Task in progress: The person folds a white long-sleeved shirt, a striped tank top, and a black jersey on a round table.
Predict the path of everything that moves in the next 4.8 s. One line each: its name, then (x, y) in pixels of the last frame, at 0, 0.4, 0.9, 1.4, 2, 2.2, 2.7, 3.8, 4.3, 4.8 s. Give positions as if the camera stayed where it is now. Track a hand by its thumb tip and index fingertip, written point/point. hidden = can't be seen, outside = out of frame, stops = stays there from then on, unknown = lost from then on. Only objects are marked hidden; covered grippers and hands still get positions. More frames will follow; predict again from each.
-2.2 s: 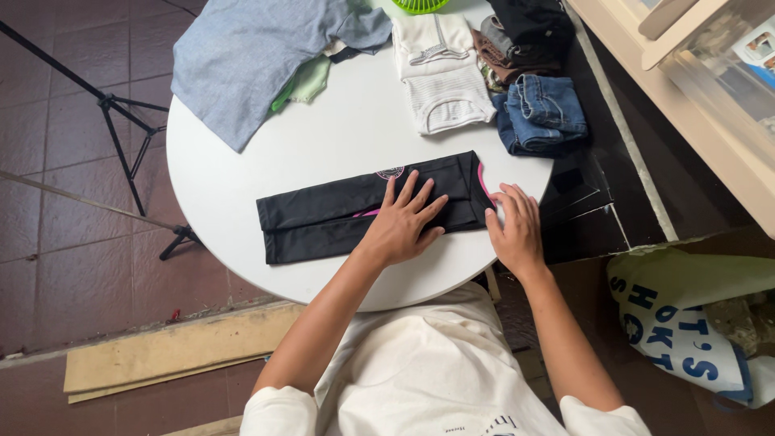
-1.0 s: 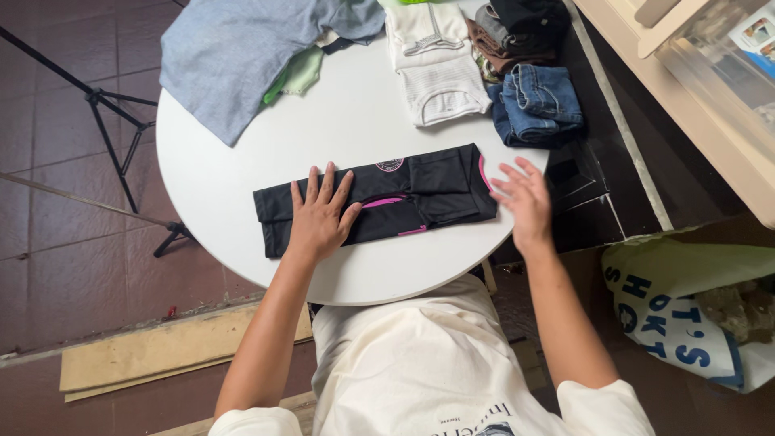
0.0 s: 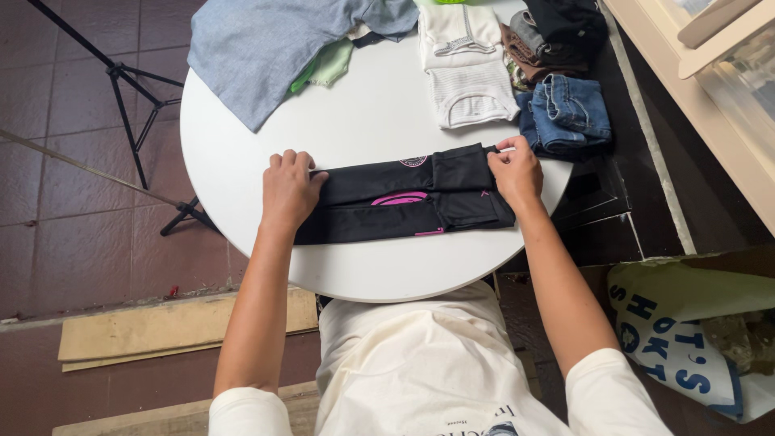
black jersey with pink trim: (394, 199) (394, 197) (394, 194) (398, 200) (398, 200) (398, 200) (398, 200) (400, 203) (425, 199) (427, 197)
left hand: (322, 175)/(309, 169) (352, 164)/(336, 143) (462, 209)/(470, 175) (385, 189)/(380, 164) (427, 203)/(428, 158) (444, 219)/(453, 179) (445, 219)/(450, 178) (299, 196)/(276, 183) (355, 186)/(339, 157) (372, 176)/(370, 157)
right hand: (490, 155)/(501, 151) (515, 172)/(516, 162) (510, 215)/(511, 201) (461, 208)/(458, 177) (464, 207)/(461, 176) (483, 198)/(490, 170) (473, 204)/(477, 178) (379, 230)/(373, 201) (391, 214)/(391, 196) (395, 226)/(387, 219)

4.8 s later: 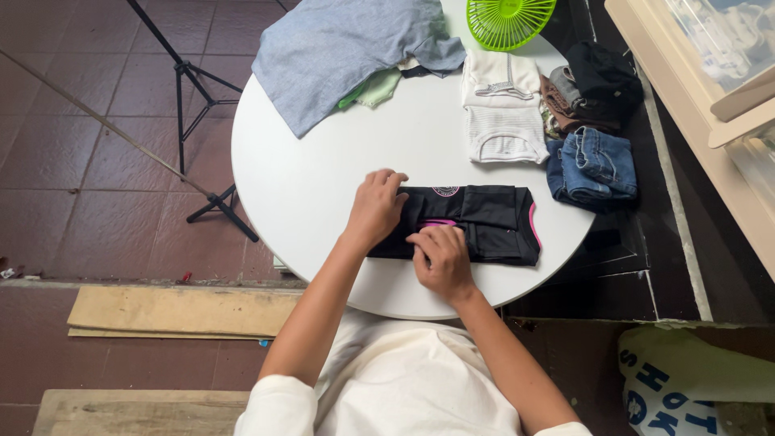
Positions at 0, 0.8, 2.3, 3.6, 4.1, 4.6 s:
black jersey with pink trim: (453, 224) (445, 217) (440, 230) (412, 255) (416, 241) (428, 230)
left hand: (404, 196)/(405, 178) (383, 194)/(374, 191) (414, 215)/(406, 206) (371, 269)/(373, 251) (370, 249)/(373, 237) (362, 273)/(367, 258)
right hand: (419, 246)/(412, 238) (381, 265)/(382, 250) (470, 246)/(470, 242) (402, 314)/(404, 301) (406, 317)/(401, 289) (425, 282)/(419, 276)

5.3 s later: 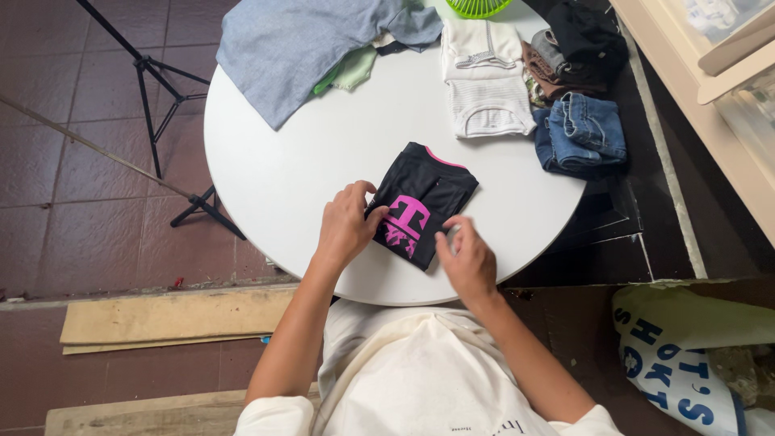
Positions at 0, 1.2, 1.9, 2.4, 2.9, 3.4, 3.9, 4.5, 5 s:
black jersey with pink trim: (419, 205) (432, 224) (431, 177) (433, 177) (417, 192) (414, 194) (413, 185) (404, 171) (399, 172)
left hand: (385, 209)/(371, 192) (412, 204)/(396, 189) (379, 217)/(394, 208) (400, 161)/(407, 152) (366, 169)/(352, 170) (410, 206)/(401, 201) (386, 188)/(385, 185) (371, 154)/(346, 145) (394, 204)/(386, 214)
right hand: (434, 238)/(446, 228) (462, 211)/(473, 198) (481, 211)/(474, 207) (442, 220)/(440, 196) (465, 207)/(460, 202) (451, 189)/(454, 177) (443, 165)/(442, 157) (419, 142)/(426, 124) (394, 198)/(390, 176)

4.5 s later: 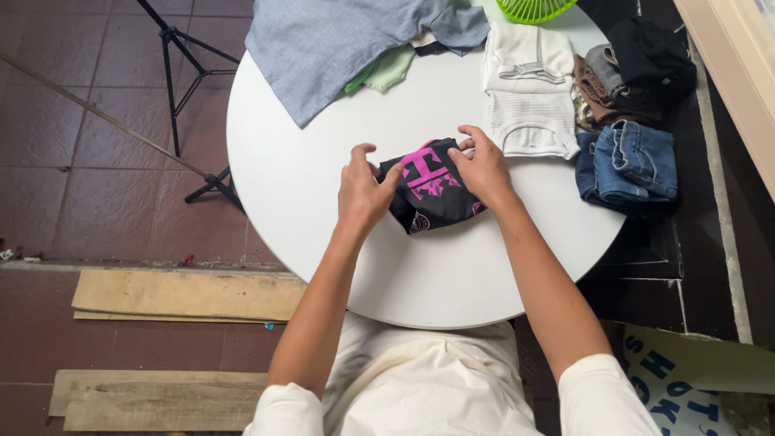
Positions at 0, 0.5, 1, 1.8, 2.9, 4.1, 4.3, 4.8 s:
black jersey with pink trim: (432, 185) (429, 188) (424, 192) (414, 201) (419, 202) (413, 202) (414, 202) (451, 219)
left hand: (399, 168)/(371, 153) (418, 223)/(408, 232) (393, 187)/(367, 185) (368, 247)/(385, 230) (378, 196)/(377, 189) (382, 212)/(360, 175) (382, 214)/(359, 179) (402, 208)/(395, 175)
right hand: (451, 152)/(461, 132) (419, 218)/(417, 193) (440, 159)/(454, 144) (483, 222)/(463, 214) (463, 205)/(468, 188) (454, 208)/(460, 213) (461, 201)/(458, 214) (424, 207)/(434, 181)

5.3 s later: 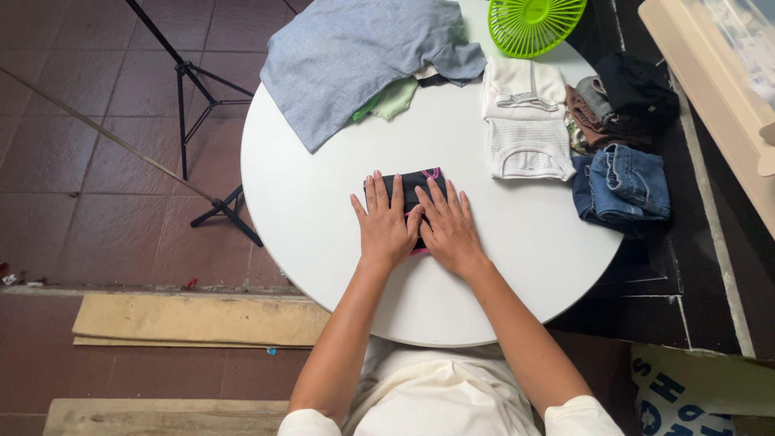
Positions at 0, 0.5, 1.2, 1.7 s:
left hand: (419, 207)/(395, 178) (455, 240)/(441, 201) (459, 243)/(448, 204) (460, 233)/(449, 197)
right hand: (420, 222)/(419, 187) (454, 249)/(460, 217) (461, 234)/(469, 202) (463, 224)/(471, 193)

